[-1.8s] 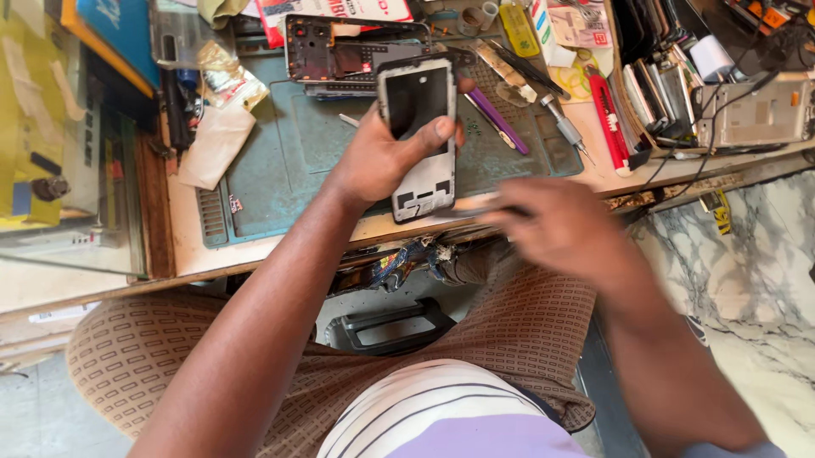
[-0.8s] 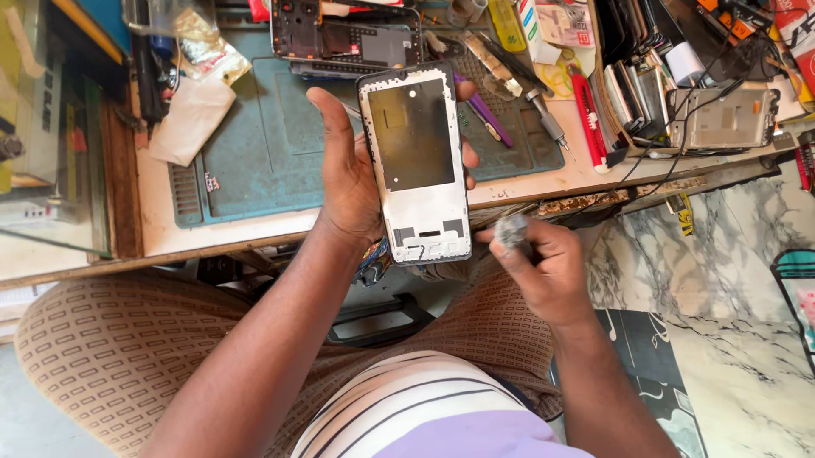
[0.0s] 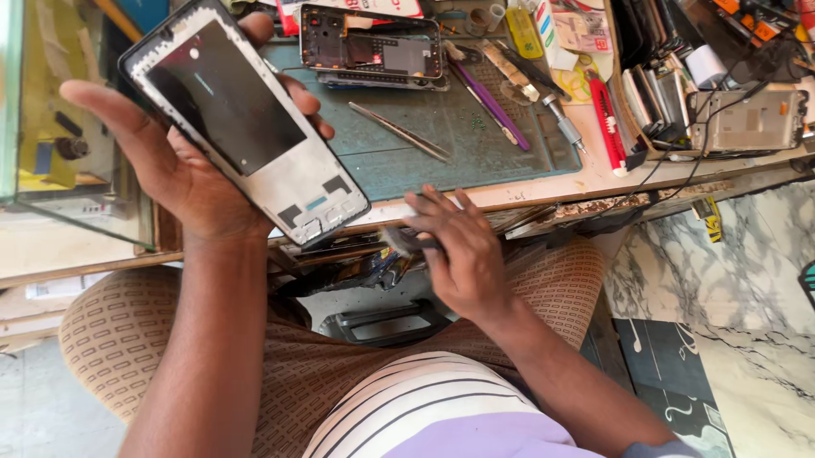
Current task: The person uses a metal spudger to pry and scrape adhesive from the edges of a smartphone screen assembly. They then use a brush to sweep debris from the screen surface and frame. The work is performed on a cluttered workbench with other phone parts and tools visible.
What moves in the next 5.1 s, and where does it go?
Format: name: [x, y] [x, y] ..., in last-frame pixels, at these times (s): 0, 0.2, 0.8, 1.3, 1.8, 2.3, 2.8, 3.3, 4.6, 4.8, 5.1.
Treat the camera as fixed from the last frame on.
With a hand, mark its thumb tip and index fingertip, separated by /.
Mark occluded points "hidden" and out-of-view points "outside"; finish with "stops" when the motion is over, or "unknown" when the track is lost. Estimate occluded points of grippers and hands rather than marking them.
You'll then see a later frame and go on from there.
silver and black phone frame: [244, 125] [250, 121] [245, 117] [260, 117] [250, 105] [339, 152] [400, 171] [435, 183] [497, 177] [483, 178] [445, 184]
black brush with flat scraper end: [414, 242] [376, 322] [365, 336] [356, 253] [329, 351] [472, 255] [501, 232] [554, 265] [583, 276] [573, 267] [520, 259]
left hand: [79, 124]/[237, 61] [77, 101]/[239, 47] [91, 98]/[241, 40] [102, 83]/[258, 40] [72, 61]/[238, 28] [214, 54]/[365, 74] [304, 81]/[443, 93] [349, 115]/[442, 114] [436, 235]/[453, 218] [427, 238]/[453, 220] [442, 242]/[451, 234]
right hand: [417, 247]/[395, 243] [375, 291]/[350, 289] [367, 294]/[351, 301] [378, 237]/[372, 242] [346, 323]/[331, 330] [450, 246]/[434, 249] [449, 249]/[440, 248] [491, 266]/[490, 251] [514, 264]/[515, 252] [507, 261]/[503, 252] [468, 267]/[458, 260]

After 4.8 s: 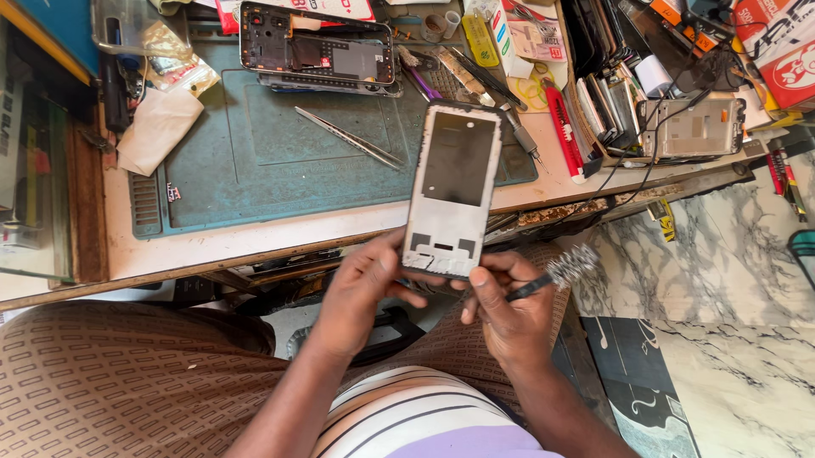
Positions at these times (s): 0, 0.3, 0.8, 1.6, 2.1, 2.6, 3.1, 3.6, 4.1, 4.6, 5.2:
silver and black phone frame: [452, 191] [414, 197] [388, 188] [383, 169] [387, 171] [388, 164] [388, 165] [391, 167] [391, 167] [394, 167] [386, 165]
black brush with flat scraper end: [544, 280] [491, 273] [513, 222] [503, 191] [503, 195] [511, 198] [497, 194] [413, 201] [446, 191] [477, 190] [432, 191]
left hand: [396, 254]/[423, 233] [410, 259]/[421, 249] [372, 197]/[361, 176] [360, 175]/[356, 148] [376, 173]/[385, 132] [368, 167]/[375, 131] [370, 170]/[382, 128] [374, 170]/[389, 130] [369, 174]/[381, 131] stops
right hand: [478, 275]/[474, 265] [439, 282]/[429, 274] [522, 237]/[514, 222] [501, 198]/[498, 175] [495, 205]/[497, 180] [501, 206]/[505, 183] [495, 206]/[491, 186] [442, 205]/[422, 197] [456, 194]/[443, 187] [465, 190]/[470, 192] [442, 188]/[430, 191]

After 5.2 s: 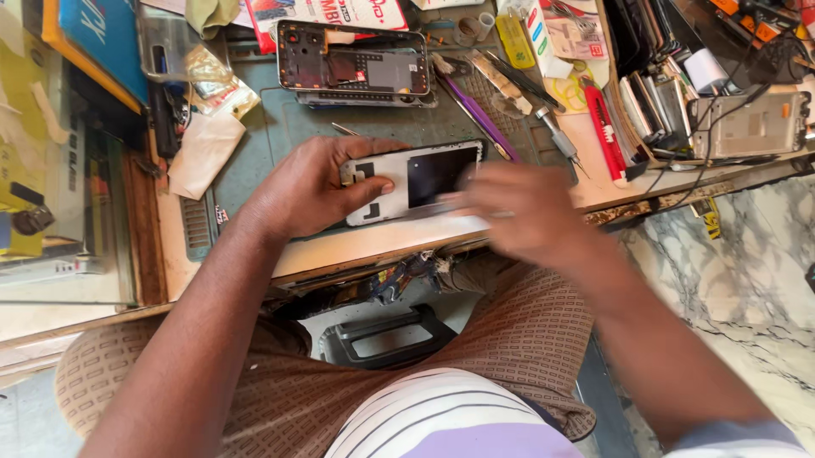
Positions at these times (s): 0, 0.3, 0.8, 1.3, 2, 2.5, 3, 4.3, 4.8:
silver and black phone frame: [411, 182] [416, 181] [417, 180] [413, 173] [413, 176] [417, 172] [414, 177] [395, 206] [391, 212]
black brush with flat scraper end: [458, 206] [504, 204] [464, 207] [384, 217] [439, 209] [399, 215] [400, 216] [530, 242] [498, 244]
left hand: [394, 189]/[404, 141] [393, 188]/[399, 141] [396, 187]/[407, 140] [392, 187]/[398, 141] [395, 184]/[403, 138] [394, 184]/[405, 142] [391, 187]/[403, 142] [372, 205]/[379, 169] [379, 208]/[389, 172]
right hand: [469, 203]/[457, 207] [492, 203]/[498, 201] [464, 210]/[458, 209] [414, 216]/[412, 211] [439, 212]/[441, 210] [426, 217]/[432, 211] [429, 220]/[430, 214] [531, 246]/[524, 228] [510, 256]/[505, 241]

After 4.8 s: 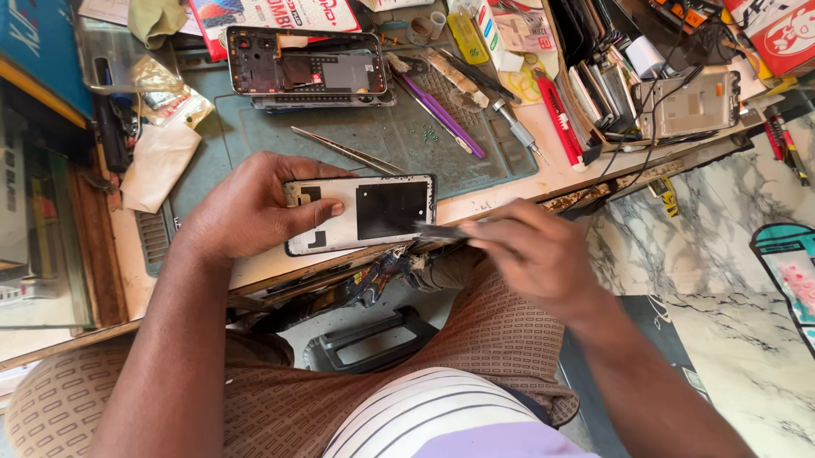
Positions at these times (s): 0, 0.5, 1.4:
black brush with flat scraper end: [467, 234] [467, 235] [506, 245]
right hand: [480, 245]/[474, 230] [474, 239]/[465, 228] [502, 247]/[502, 238]

